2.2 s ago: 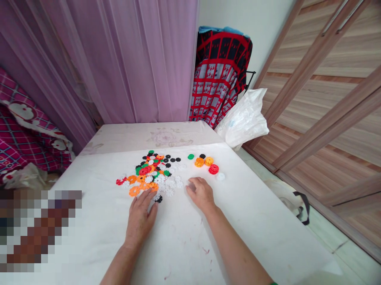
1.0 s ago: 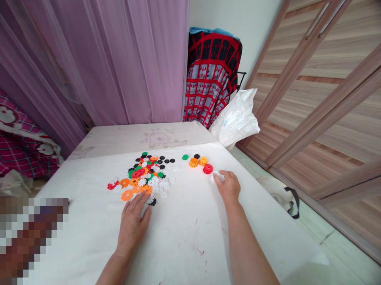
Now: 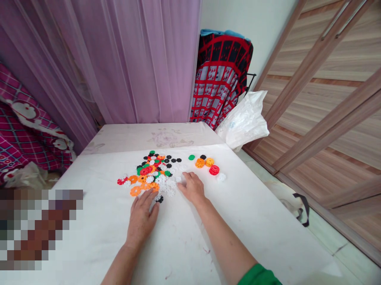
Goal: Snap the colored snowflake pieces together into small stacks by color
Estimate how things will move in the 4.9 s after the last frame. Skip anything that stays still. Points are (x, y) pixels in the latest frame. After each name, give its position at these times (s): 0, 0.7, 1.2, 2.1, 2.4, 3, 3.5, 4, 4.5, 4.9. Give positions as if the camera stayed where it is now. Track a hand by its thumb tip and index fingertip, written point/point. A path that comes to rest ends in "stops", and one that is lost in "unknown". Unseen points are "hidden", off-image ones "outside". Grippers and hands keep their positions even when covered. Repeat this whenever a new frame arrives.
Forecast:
white snowflake piece: (179, 179) (198, 179) (226, 177) (222, 177) stops
black snowflake piece: (160, 199) (160, 199) (160, 199) (160, 199) (160, 199) (160, 199) (160, 199) (160, 199) (173, 190) (204, 156)
left hand: (155, 203)/(158, 192) (155, 203)/(157, 192) (155, 203)/(157, 193) (156, 202)/(158, 193) (156, 202)/(160, 194) (158, 202)/(158, 192) (151, 203)/(154, 191) (147, 203)/(154, 191) (145, 197)/(152, 189) (148, 200)/(153, 191)
right hand: (180, 183)/(181, 176) (195, 180)/(196, 173) (223, 177)/(229, 170) (227, 179)/(225, 175) (192, 191)/(187, 191) (173, 201)/(169, 194) (160, 204)/(161, 199) (158, 202)/(161, 197) (174, 191)/(175, 187) (207, 153)/(208, 154)

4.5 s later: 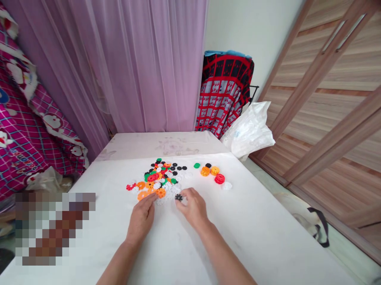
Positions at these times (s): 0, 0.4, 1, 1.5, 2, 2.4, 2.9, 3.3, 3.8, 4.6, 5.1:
black snowflake piece: (179, 197) (209, 164) stops
white snowflake piece: hidden hidden hidden (179, 196) (179, 196) (180, 197) (182, 196) (189, 193) (199, 196) hidden hidden
left hand: (152, 203)/(159, 195) (155, 206)/(159, 197) (156, 205)/(160, 197) (155, 204)/(160, 198) (159, 206)/(165, 200) (160, 207)/(166, 204) (148, 199)/(147, 190) (149, 200)/(149, 191) stops
right hand: (179, 198)/(181, 194) (212, 161)/(214, 162) (217, 158)/(215, 160) (193, 190)/(190, 190) (180, 199)/(182, 194) (180, 199)/(180, 193) (184, 196)/(181, 196) (192, 195)/(189, 196) (202, 198)/(201, 192) (177, 205)/(179, 198) (180, 204)/(181, 200)

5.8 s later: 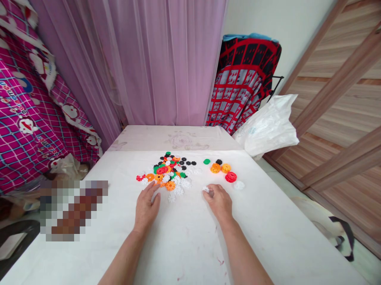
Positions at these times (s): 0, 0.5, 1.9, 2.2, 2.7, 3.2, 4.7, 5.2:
white snowflake piece: hidden hidden hidden hidden (184, 184) (184, 184) (189, 186) (202, 181)
right hand: (206, 192)/(207, 189) (206, 192)/(206, 190) (207, 187)/(203, 186) (207, 188)/(203, 186) (208, 186)/(203, 183) (186, 185)/(181, 182) (189, 188)/(189, 184) (201, 184)/(202, 180)

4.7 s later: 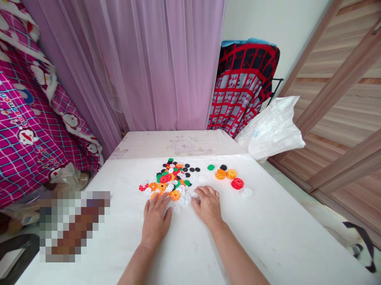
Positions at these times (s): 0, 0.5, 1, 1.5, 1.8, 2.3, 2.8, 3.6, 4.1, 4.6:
white snowflake piece: (195, 195) (208, 189) (210, 191) (209, 193) (208, 193) hidden hidden hidden hidden hidden
white snowflake piece: hidden (196, 198) (196, 198) (196, 198) (196, 198) (196, 199) (196, 198) (209, 192) stops
right hand: (195, 197)/(193, 192) (207, 192)/(208, 188) (209, 193)/(209, 190) (208, 195)/(208, 191) (209, 195)/(208, 191) (199, 201)/(196, 197) (197, 200)/(195, 196) (211, 195)/(210, 190) stops

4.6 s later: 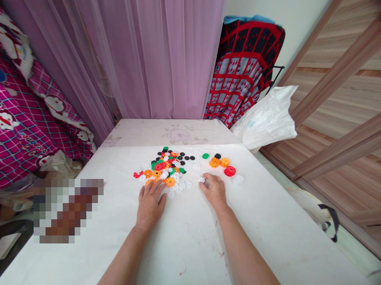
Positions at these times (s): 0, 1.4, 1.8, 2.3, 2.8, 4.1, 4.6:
white snowflake piece: (189, 184) (208, 179) (202, 178) (202, 180) (201, 180) hidden hidden
white snowflake piece: hidden (183, 185) (183, 185) (183, 185) (183, 185) (184, 185) (210, 178)
right hand: (202, 182)/(202, 176) (205, 178)/(208, 174) (203, 180)/(204, 176) (202, 181)/(203, 177) (203, 183)/(204, 179) (184, 188)/(181, 182) (206, 178)/(207, 175)

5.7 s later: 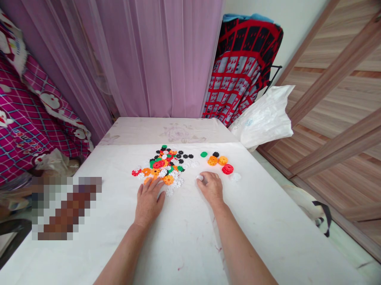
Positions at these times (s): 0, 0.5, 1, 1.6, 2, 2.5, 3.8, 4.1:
white snowflake piece: hidden hidden (179, 185) (206, 177) (200, 178) (199, 178) (200, 177) hidden
white snowflake piece: hidden hidden hidden (169, 192) (169, 192) (169, 192) (170, 191) (197, 180)
left hand: (161, 192)/(165, 183) (161, 192)/(164, 183) (161, 192)/(164, 182) (161, 192)/(164, 182) (161, 191)/(164, 182) (161, 191)/(164, 182) (156, 190)/(157, 177) (157, 190)/(157, 178)
right hand: (200, 179)/(199, 176) (200, 179)/(200, 178) (178, 188)/(177, 185) (206, 176)/(206, 176) (202, 179)/(200, 178) (202, 178)/(200, 179) (171, 194)/(168, 188) (193, 181)/(196, 172)

